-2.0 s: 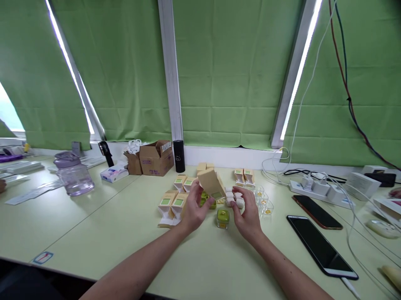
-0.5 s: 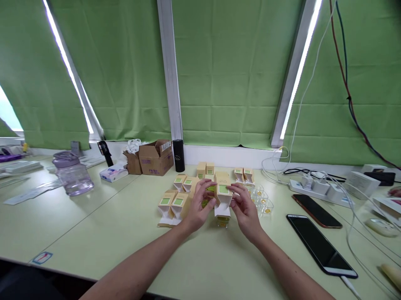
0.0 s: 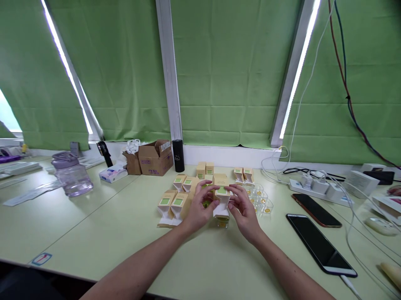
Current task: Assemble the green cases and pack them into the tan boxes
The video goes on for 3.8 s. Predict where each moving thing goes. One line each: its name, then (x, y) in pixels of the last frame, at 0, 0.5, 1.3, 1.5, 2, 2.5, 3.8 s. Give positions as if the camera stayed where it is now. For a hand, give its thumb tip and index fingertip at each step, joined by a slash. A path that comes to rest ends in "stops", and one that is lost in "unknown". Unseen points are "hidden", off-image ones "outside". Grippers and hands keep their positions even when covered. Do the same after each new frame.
left hand: (219, 200)/(219, 189) (219, 197)/(218, 189) (221, 200)/(220, 191) (220, 200)/(220, 191) (220, 200)/(220, 191) (222, 212)/(221, 185) (219, 200)/(217, 188)

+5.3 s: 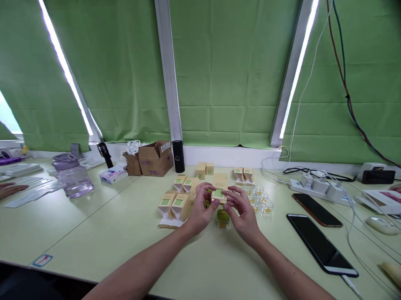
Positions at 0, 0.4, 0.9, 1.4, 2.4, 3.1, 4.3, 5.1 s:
small tan box with green label: (219, 193) (219, 192) (220, 191) (220, 190) (210, 184) (213, 215) (213, 217) (215, 219)
clear case with green lid: (222, 217) (222, 217) (222, 217) (222, 217) (222, 217) (227, 214) (227, 213) (224, 195)
left hand: (219, 198)/(215, 191) (219, 198)/(215, 192) (219, 200)/(216, 192) (219, 199)/(216, 192) (213, 189)/(206, 179) (210, 217)/(209, 198) (205, 207)/(211, 192) (206, 211)/(213, 191)
right hand: (225, 204)/(223, 193) (226, 202)/(223, 194) (227, 201)/(223, 194) (227, 201)/(223, 192) (227, 206)/(221, 204) (231, 216)/(228, 212) (232, 218)/(228, 211) (231, 201)/(229, 188)

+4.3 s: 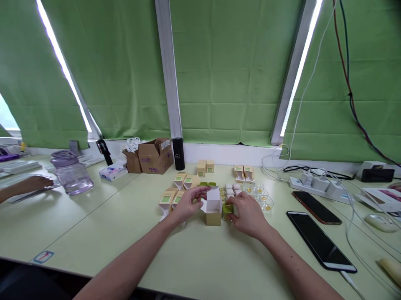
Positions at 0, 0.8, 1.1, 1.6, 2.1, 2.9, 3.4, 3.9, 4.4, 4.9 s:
clear case with green lid: (228, 211) (226, 192) (222, 197) (220, 203) (218, 207) (217, 212) stops
left hand: (205, 204)/(211, 189) (207, 209)/(214, 189) (208, 209)/(215, 189) (208, 210)/(214, 189) (208, 210)/(214, 189) (208, 210)/(215, 189) (209, 210)/(215, 190) (211, 208)/(215, 190) (214, 206)/(214, 192) (219, 206)/(214, 193)
right hand: (232, 215)/(228, 208) (231, 198)/(230, 186) (227, 204)/(223, 191) (225, 207)/(220, 196) (225, 214)/(221, 206) (221, 207)/(218, 210) (221, 207)/(217, 211) (233, 198)/(228, 197) (228, 201)/(228, 195) (228, 202)/(229, 195)

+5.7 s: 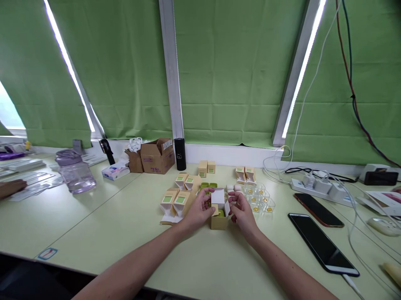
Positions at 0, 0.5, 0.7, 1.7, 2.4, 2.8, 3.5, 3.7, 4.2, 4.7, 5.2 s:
left hand: (219, 210)/(215, 193) (219, 210)/(215, 192) (220, 210)/(215, 192) (219, 210)/(214, 194) (219, 210)/(215, 201) (221, 209)/(215, 205) (217, 207)/(215, 204) (216, 205)/(216, 203) (219, 208)/(219, 202) stops
right hand: (228, 205)/(229, 196) (224, 205)/(226, 197) (222, 206)/(226, 197) (221, 208)/(224, 197) (221, 207)/(224, 196) (226, 206)/(225, 196) (226, 212)/(224, 210) (227, 213)/(224, 213) (227, 215)/(224, 217) (226, 217)/(224, 220) (227, 218)/(225, 223)

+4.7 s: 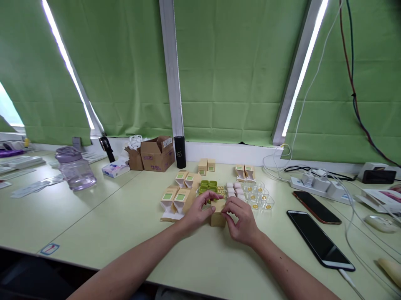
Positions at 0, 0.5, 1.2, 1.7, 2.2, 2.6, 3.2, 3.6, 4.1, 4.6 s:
small tan box with green label: (218, 213) (218, 213) (218, 213) (220, 209) (221, 209) (222, 209) (215, 167) (213, 174) hidden hidden
left hand: (217, 208)/(220, 199) (217, 210)/(220, 199) (216, 202)/(218, 197) (210, 197)/(212, 197) (217, 210)/(222, 194) (219, 215)/(228, 200) (212, 169)/(219, 158) (211, 175)/(216, 167) (219, 183)/(218, 174) (220, 179)/(217, 171)
right hand: (226, 214)/(224, 217) (226, 215)/(225, 219) (223, 218)/(220, 203) (234, 206)/(229, 197) (235, 214)/(232, 212) stops

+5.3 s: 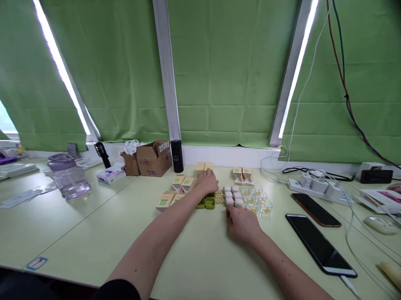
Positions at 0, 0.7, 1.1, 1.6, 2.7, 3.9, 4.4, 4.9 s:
green square lid: (210, 203) (210, 203) (210, 203) (211, 203) (220, 202) (222, 199) stops
left hand: (218, 182)/(214, 173) (214, 183)/(213, 177) (205, 202)/(205, 208) (206, 207)/(206, 210) (213, 208)/(216, 213) (216, 202)/(216, 195) (215, 201)/(214, 198) (214, 202)/(215, 198)
right hand: (231, 219)/(230, 217) (231, 218)/(229, 217) (231, 218)/(229, 218) (226, 218)/(225, 217) (227, 209)/(224, 195) (225, 204)/(227, 190) (225, 207)/(225, 191) (225, 203)/(226, 193)

